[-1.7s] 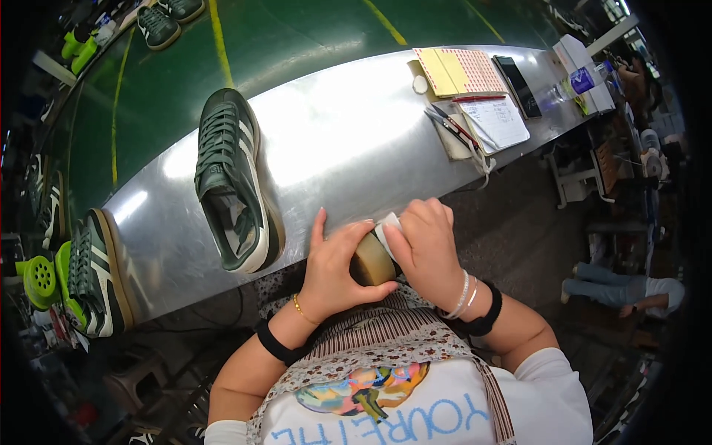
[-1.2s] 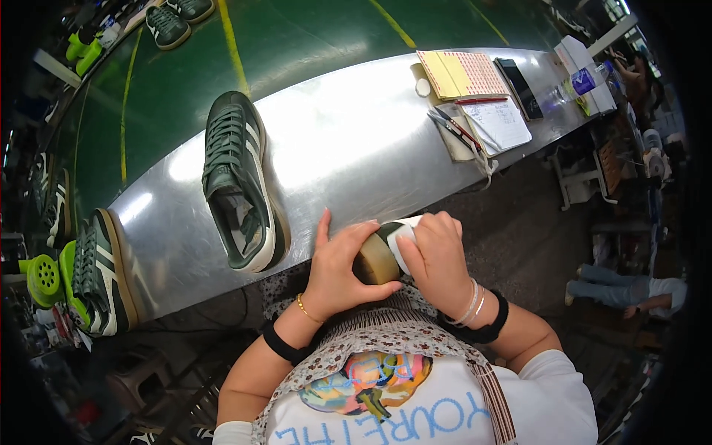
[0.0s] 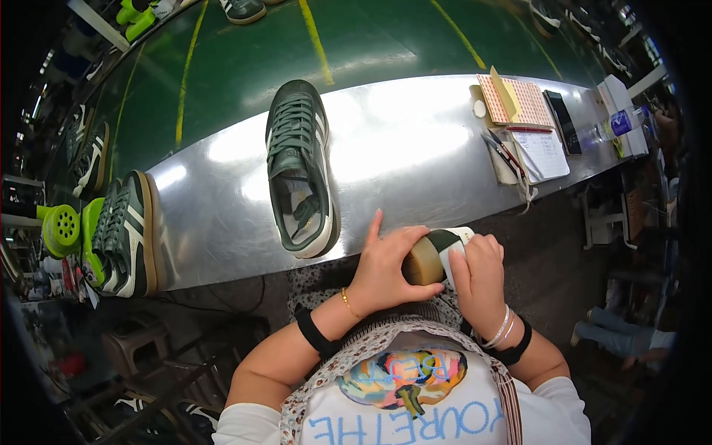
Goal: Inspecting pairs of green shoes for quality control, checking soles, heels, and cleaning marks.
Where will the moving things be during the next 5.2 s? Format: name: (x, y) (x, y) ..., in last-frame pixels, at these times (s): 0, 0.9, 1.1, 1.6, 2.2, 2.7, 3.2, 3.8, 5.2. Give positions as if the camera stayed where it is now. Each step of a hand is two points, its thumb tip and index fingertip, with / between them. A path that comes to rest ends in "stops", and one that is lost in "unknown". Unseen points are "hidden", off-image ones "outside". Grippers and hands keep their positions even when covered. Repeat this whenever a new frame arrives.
green sneaker with white stripes: (434, 255) (422, 259) (426, 255) (430, 253) (553, 218) (403, 148) (405, 137) stops
green sneaker with white stripes: (300, 167) (300, 167) (300, 167) (300, 167) (300, 167) (301, 165) (298, 164) (294, 136) (309, 158)
small white cleaning sponge: (452, 258) (441, 232) (448, 254) (482, 231) (656, 286) (411, 247) (476, 192) (464, 190) (448, 146)
left hand: (436, 289)/(426, 231) (433, 288)/(423, 231) (431, 288)/(422, 231) (431, 288)/(413, 210) (304, 255)/(280, 215) (323, 258)/(300, 198) (327, 253)/(297, 204) (307, 211)/(254, 120) (313, 242)/(297, 207)
right hand: (448, 249)/(456, 257) (441, 235)/(447, 245) (442, 250)/(449, 258) (482, 222)/(476, 231) (655, 268)/(639, 235) (414, 254)/(431, 239) (479, 193)/(466, 176) (465, 192)/(455, 176) (484, 174)/(497, 155)

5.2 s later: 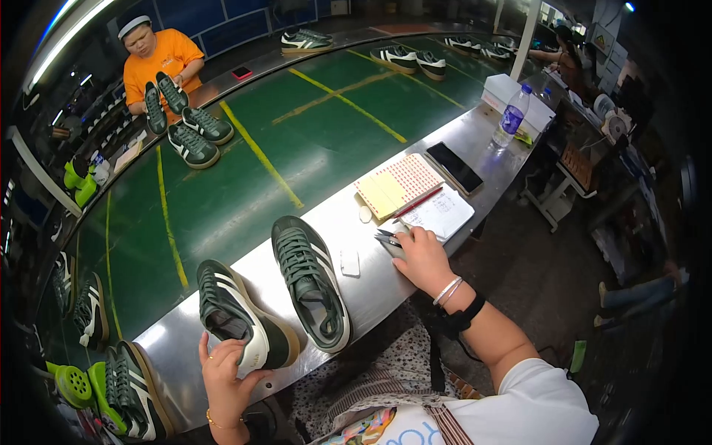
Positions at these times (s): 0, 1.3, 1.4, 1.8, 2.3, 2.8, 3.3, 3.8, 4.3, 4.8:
green sneaker with white stripes: (310, 280) (310, 280) (310, 280) (310, 280) (310, 280) (310, 280) (310, 280) (249, 279) hidden hidden
green sneaker with white stripes: (245, 317) (263, 329) (262, 327) (260, 329) (265, 328) (260, 336) (261, 312) (228, 333) stops
beige crepe rubber block: (396, 247) (367, 286) (341, 323) (312, 310) (332, 325) (360, 237) (379, 256) stops
left hand: (271, 374)/(249, 355) (314, 351)/(300, 337) (313, 351)/(301, 338) (314, 351)/(302, 340) (317, 349)/(305, 340) (283, 361)/(255, 338) (284, 383)/(288, 369) (282, 377)/(215, 321) unknown
right hand: (398, 261)/(401, 238) (357, 295)/(367, 272) (332, 330)/(345, 304) (296, 321)/(320, 303) (309, 330)/(333, 310) (352, 235)/(374, 209) (352, 302)/(350, 271) (316, 345)/(296, 284) (300, 341)/(272, 286) (317, 306)/(303, 260)

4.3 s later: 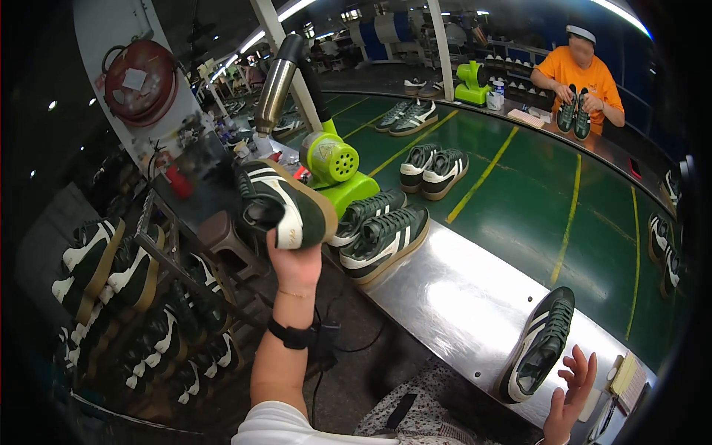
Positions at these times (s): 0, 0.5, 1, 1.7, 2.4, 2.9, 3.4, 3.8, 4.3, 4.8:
green sneaker with white stripes: (284, 206) (257, 174) (263, 167) (605, 322) (586, 360) (586, 360) (586, 360) (586, 360) (579, 378) (597, 383)
green sneaker with white stripes: (541, 343) (541, 343) (541, 343) (541, 343) (548, 347) (549, 345) (548, 337) (553, 339) (558, 353) (558, 353)
left hand: (278, 225)/(290, 204) (255, 178)/(263, 169) (260, 178)/(267, 169) (523, 392)/(560, 321) (541, 338)/(558, 327) (570, 301)/(574, 296) (535, 347)/(542, 344) (537, 349)/(541, 338) (568, 368)/(575, 359) (591, 345)/(600, 339)
right hand: (558, 390)/(592, 351) (569, 384)/(598, 356) (574, 383)/(601, 357) (548, 410)/(600, 354) (509, 405)/(526, 381) (529, 382)/(548, 361) (488, 388)/(503, 385) (496, 396)/(514, 386) (520, 424)/(541, 415) (549, 422)/(569, 411)

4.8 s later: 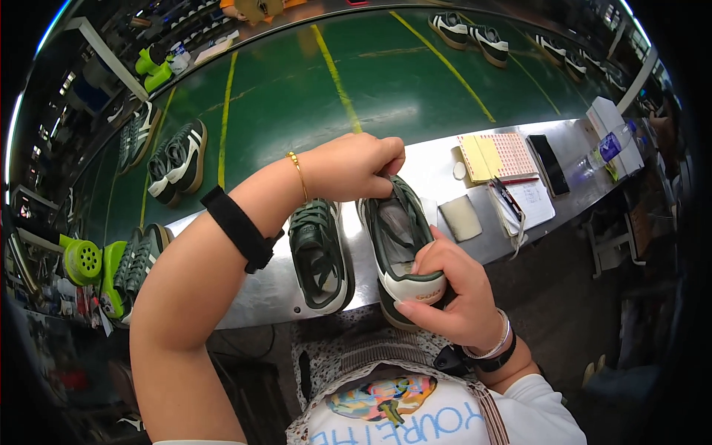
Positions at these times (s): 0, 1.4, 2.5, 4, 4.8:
green sneaker with white stripes: (403, 245) (381, 207) (416, 40) stops
green sneaker with white stripes: (320, 250) (330, 229) (384, 47) stops
green sneaker with white stripes: (164, 170) (164, 170) (217, 191) (306, 250) (292, 229)
green sneaker with white stripes: (187, 157) (187, 157) (255, 167) (386, 232) (377, 215)
left hand: (380, 187)/(387, 171) (318, 266)/(315, 252) (244, 195)/(232, 186) (280, 294)/(296, 274) (290, 316)/(257, 275)
right hand: (402, 310)/(420, 279) (369, 311)/(367, 279) (373, 243)/(359, 200) (383, 274)/(371, 257) (373, 300)/(381, 247)

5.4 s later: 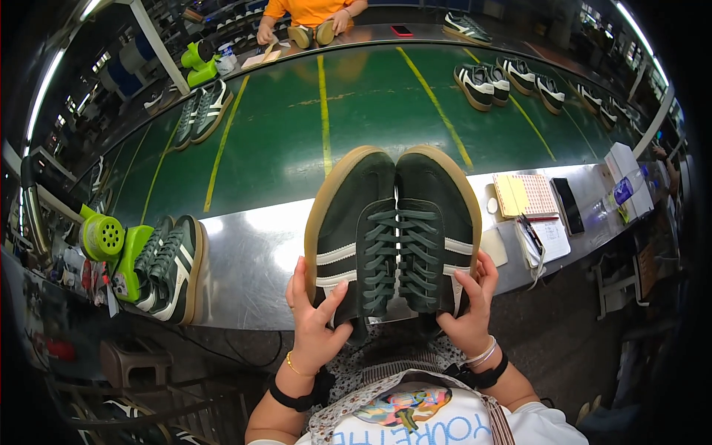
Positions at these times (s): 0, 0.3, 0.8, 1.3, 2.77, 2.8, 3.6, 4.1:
green sneaker with white stripes: (437, 234) (436, 236) (436, 238) (405, 247) (416, 246) (413, 246) (421, 243) (419, 241)
left hand: (344, 320)/(350, 286) (339, 320)/(348, 287) (336, 321)/(342, 294) (362, 308)/(353, 271) (330, 251)/(358, 241) (332, 251)/(359, 241) (320, 248)/(356, 237) (304, 247)/(330, 224)
right hand: (444, 308)/(453, 274) (444, 309)/(449, 280) (439, 310)/(447, 289) (415, 301)/(423, 262) (449, 238)/(414, 235) (445, 239)/(411, 234) (447, 236)/(417, 232) (451, 243)/(424, 241)

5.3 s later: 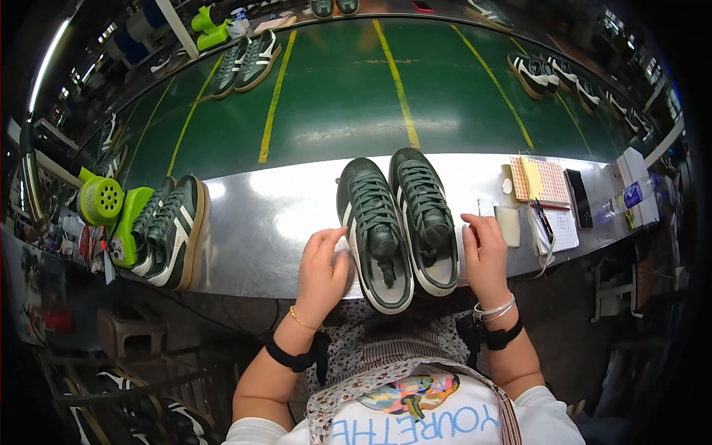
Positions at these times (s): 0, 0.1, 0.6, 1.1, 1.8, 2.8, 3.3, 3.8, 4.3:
green sneaker with white stripes: (375, 234) (375, 234) (371, 237) (369, 232) (361, 223) (470, 179) (457, 99) (498, 62) (498, 62)
green sneaker with white stripes: (424, 220) (424, 220) (424, 220) (424, 220) (424, 220) (427, 216) (516, 102) (528, 53) (528, 53)
left hand: (345, 256)/(344, 228) (360, 255)/(354, 221) (370, 226)/(381, 205) (370, 166)/(378, 158) (360, 248)/(351, 234) (346, 259)/(338, 231) (346, 265)/(347, 257) (339, 264)/(339, 257) (333, 264)/(333, 257)
right hand: (462, 235)/(462, 222) (439, 270)/(440, 248) (392, 315)/(395, 299) (387, 283)/(395, 250) (373, 317)/(374, 297) (520, 256)/(495, 220) (488, 181)/(489, 141) (460, 125)/(466, 109) (391, 258)/(397, 234)

